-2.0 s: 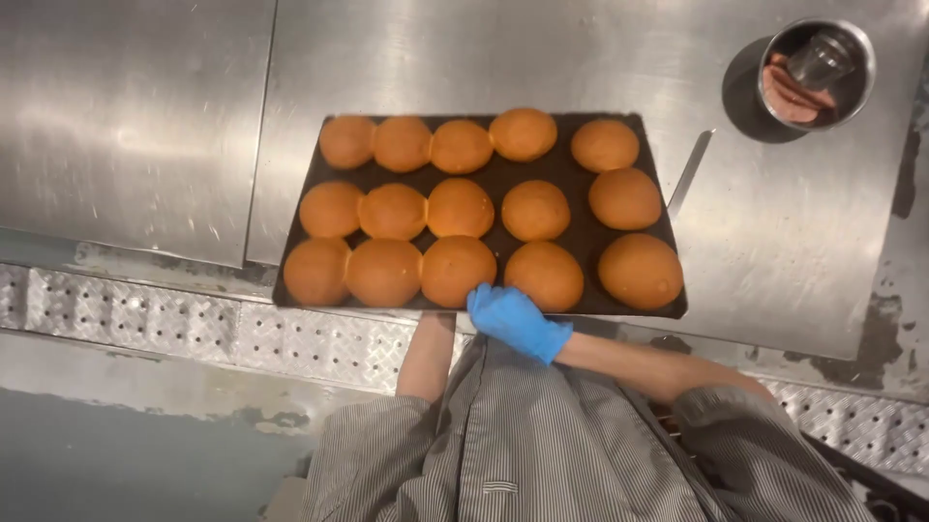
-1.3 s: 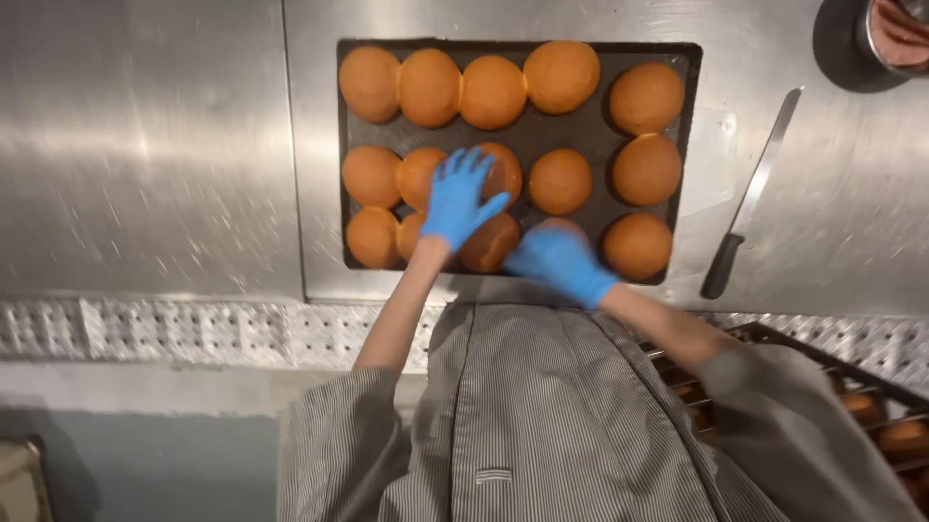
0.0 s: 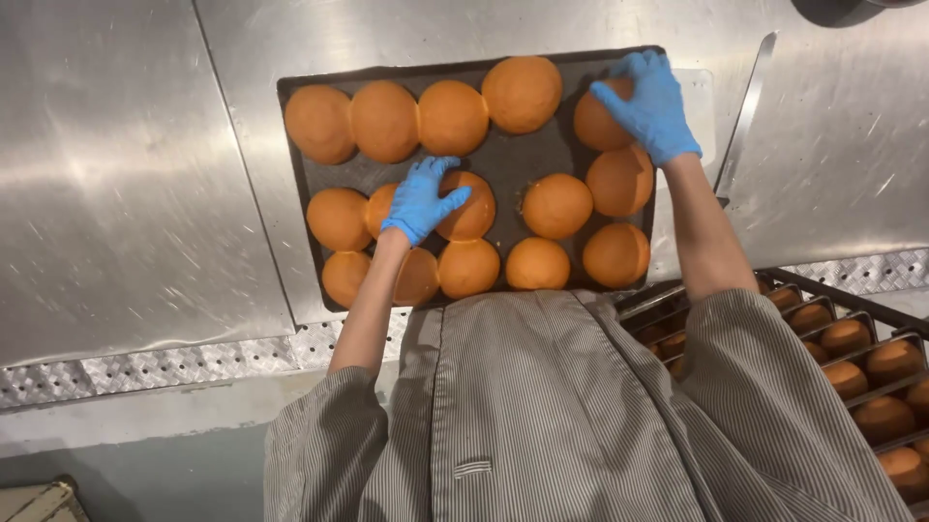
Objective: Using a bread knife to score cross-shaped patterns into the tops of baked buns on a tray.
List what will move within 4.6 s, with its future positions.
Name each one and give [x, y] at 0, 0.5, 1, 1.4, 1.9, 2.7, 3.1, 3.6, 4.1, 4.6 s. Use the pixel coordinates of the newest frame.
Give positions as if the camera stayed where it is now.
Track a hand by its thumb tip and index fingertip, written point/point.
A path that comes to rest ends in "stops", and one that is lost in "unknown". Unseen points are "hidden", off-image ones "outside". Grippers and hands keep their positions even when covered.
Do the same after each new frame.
black baking tray: [476, 180] [476, 180] [463, 175] [444, 191] [444, 191] [444, 191] [444, 191] [444, 191] [444, 191] [436, 188]
white plastic dough scraper: [688, 116] [688, 116] [688, 116] [672, 123] [470, 33] [397, 66] [411, 66] [406, 61] [428, 98] [336, 90]
left hand: [463, 193]/[453, 162] [415, 162]/[397, 135] [520, 52]/[502, 57] [431, 56]/[429, 29] [479, 126]/[445, 79] [432, 142]/[413, 110] [440, 161]/[408, 104] [442, 158]/[410, 115] [435, 176]/[409, 130] [261, 181]/[271, 188]
right hand: [590, 88]/[620, 68] [656, 133]/[692, 96] [690, 147]/[709, 130] [670, 121]/[724, 86] [495, 1]/outside [410, 49]/[405, 41] [408, 44]/[414, 20] [396, 63]/[403, 30] [427, 102]/[444, 86] [340, 52]/[344, 42]

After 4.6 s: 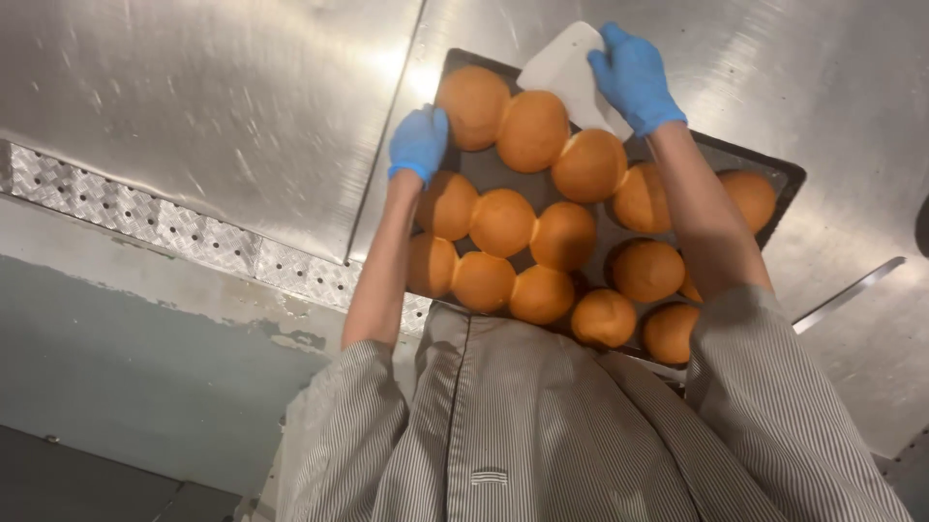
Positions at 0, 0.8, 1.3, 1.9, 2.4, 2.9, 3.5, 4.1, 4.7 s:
white plastic dough scraper: [569, 78] [517, 98] [605, 127] [710, 161] [736, 174] [728, 216] [826, 283] [562, 165] [524, 167]
joined pair of golden buns: [473, 213] [473, 213] [473, 213] [473, 213] [473, 213] [473, 213] [473, 213] [473, 186] [463, 202]
left hand: [438, 114]/[433, 123] [522, 155]/[509, 84] [609, 153]/[604, 100] [661, 201]/[694, 166] [697, 237]/[745, 224] [689, 234]/[733, 208] [629, 264]/[682, 239] [523, 225]/[518, 172] [431, 182]/[405, 156]
right hand: [598, 49]/[607, 42] [533, 108]/[530, 95] unknown

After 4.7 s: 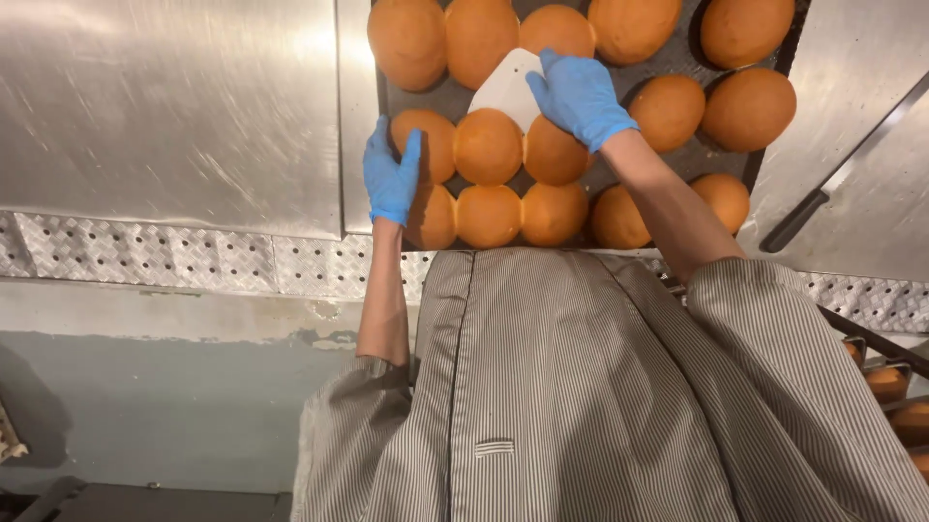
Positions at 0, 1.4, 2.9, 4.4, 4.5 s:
white plastic dough scraper: [508, 90] [435, 120] hidden hidden [649, 99]
joined pair of golden buns: [456, 146] [465, 156] [473, 173] [451, 91] [451, 91]
left hand: [417, 134]/[384, 116] [426, 169]/[393, 133] [469, 188]/[441, 155] [507, 202]/[516, 173] [544, 224]/[550, 183]
right hand: [535, 73]/[551, 65] [449, 123]/[441, 119] [397, 129]/[404, 137] unknown

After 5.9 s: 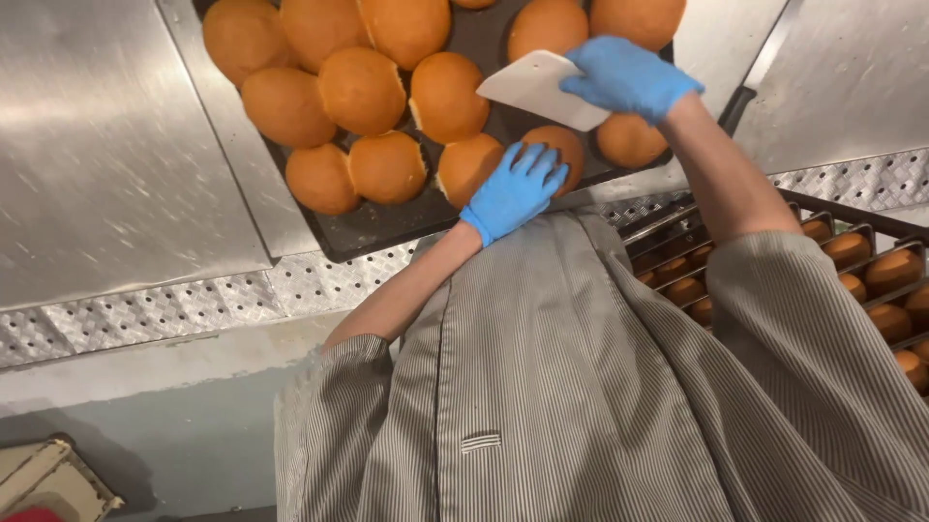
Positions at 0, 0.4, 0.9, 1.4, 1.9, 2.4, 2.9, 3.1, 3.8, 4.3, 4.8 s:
white plastic dough scraper: [540, 90] [580, 83] [533, 135] outside outside stops
black-handled bread knife: [766, 55] [766, 55] [766, 55] [766, 55] [795, 42] [705, 66] [542, 69] [545, 55] [519, 101] [500, 65] [502, 45]
round golden bun: [553, 157] [536, 162] [534, 187] [521, 202] [506, 138] [545, 55] [502, 23] [511, 21] outside outside [478, 4]
left hand: [546, 182]/[558, 157] [575, 185]/[599, 141] [574, 203]/[557, 154] [562, 205]/[549, 171] [497, 115]/[544, 73] [513, 43]/outside [445, 27]/outside [445, 31]/outside outside [351, 5]/outside [378, 23]/outside
right hand: [571, 77]/[571, 70] [607, 62]/[607, 60] [556, 139]/[561, 132] outside [746, 103]/[819, 66] [686, 176]/[756, 110] [582, 200]/[592, 140] [577, 198]/[584, 133] [615, 216]/[605, 174] [544, 177]/[549, 110] [532, 184]/[530, 116]

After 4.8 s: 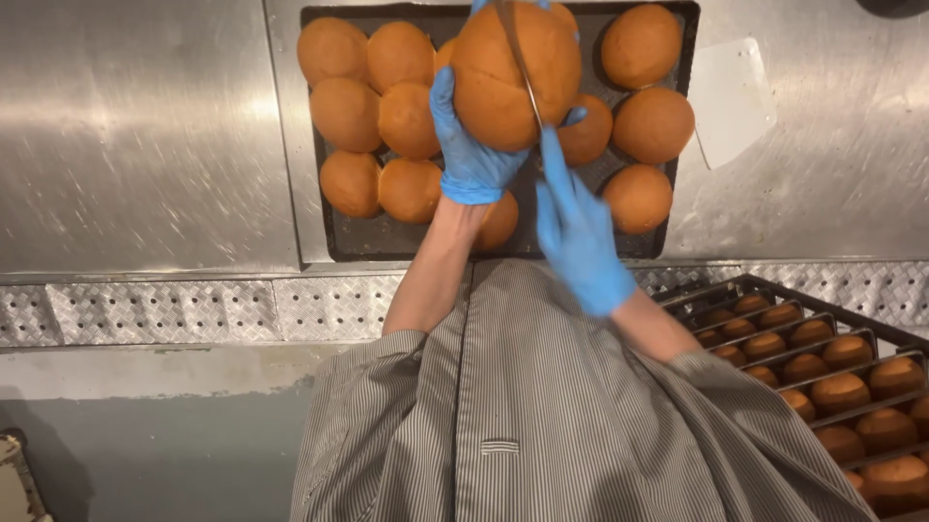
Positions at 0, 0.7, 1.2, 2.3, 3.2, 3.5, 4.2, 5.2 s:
black-handled bread knife: [531, 99] [530, 164] [529, 107] [487, 95] [757, 188] [775, 180] [758, 176] [548, 113]
round golden bun: [515, 75] [409, 22] [457, 49] [456, 37] [458, 131] [581, 229] [563, 217] [563, 217]
round golden bun: [637, 199] [637, 199] [637, 199] [637, 199] [637, 199] [637, 199] [627, 215] [529, 94]
left hand: [443, 67]/[483, 23] [351, 23]/outside [389, 53]/outside [379, 58]/[435, 17] [420, 128]/[430, 112] [575, 225]/[564, 192] [646, 222]/[633, 193] [464, 79]/[500, 62]
right hand: [541, 205]/[546, 147] [580, 245]/[575, 205] [549, 207]/[562, 149] [520, 197]/[512, 143] [716, 289]/[719, 246] [726, 241]/[755, 203] [689, 230]/[715, 217] [567, 209]/[569, 158]

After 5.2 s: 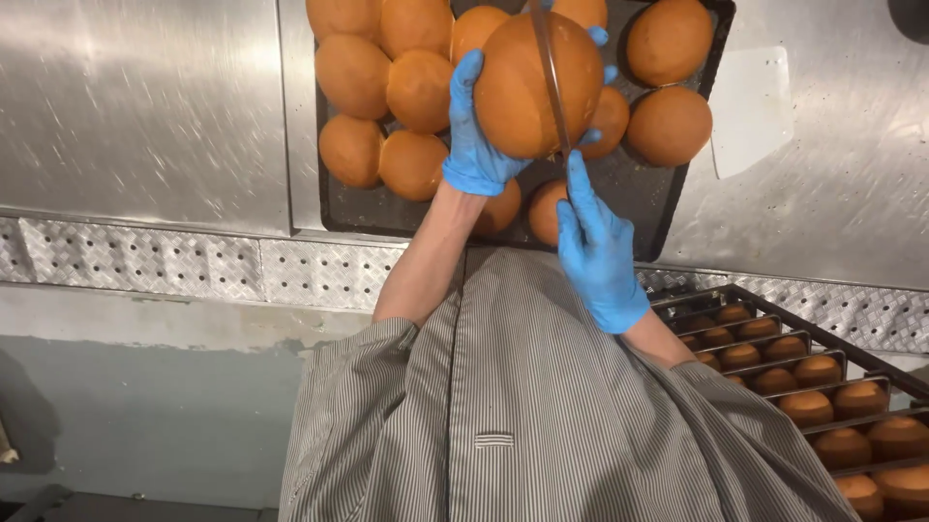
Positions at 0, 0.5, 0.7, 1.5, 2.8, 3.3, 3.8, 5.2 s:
black-handled bread knife: [556, 109] [531, 119] [541, 93] [555, 87] [498, 104] [605, 126] [511, 82] [451, 82]
round golden bun: [539, 84] [502, 51] [526, 62] [466, 68] [473, 52] [454, 55] [481, 48] [436, 42]
left hand: [472, 59]/[512, 45] [441, 33]/[500, 7] [453, 44]/[503, 24] [368, 36]/outside [395, 47]/[446, 17] [379, 49]/[418, 5] [422, 60]/[455, 29] [351, 48]/[397, 1]
right hand: [564, 210]/[572, 157] [554, 218]/[561, 169] [552, 203]/[556, 146] [573, 221]/[587, 167] [535, 208]/[529, 162] [602, 250]/[612, 206] [523, 189]/[534, 127] [491, 209]/[481, 155]

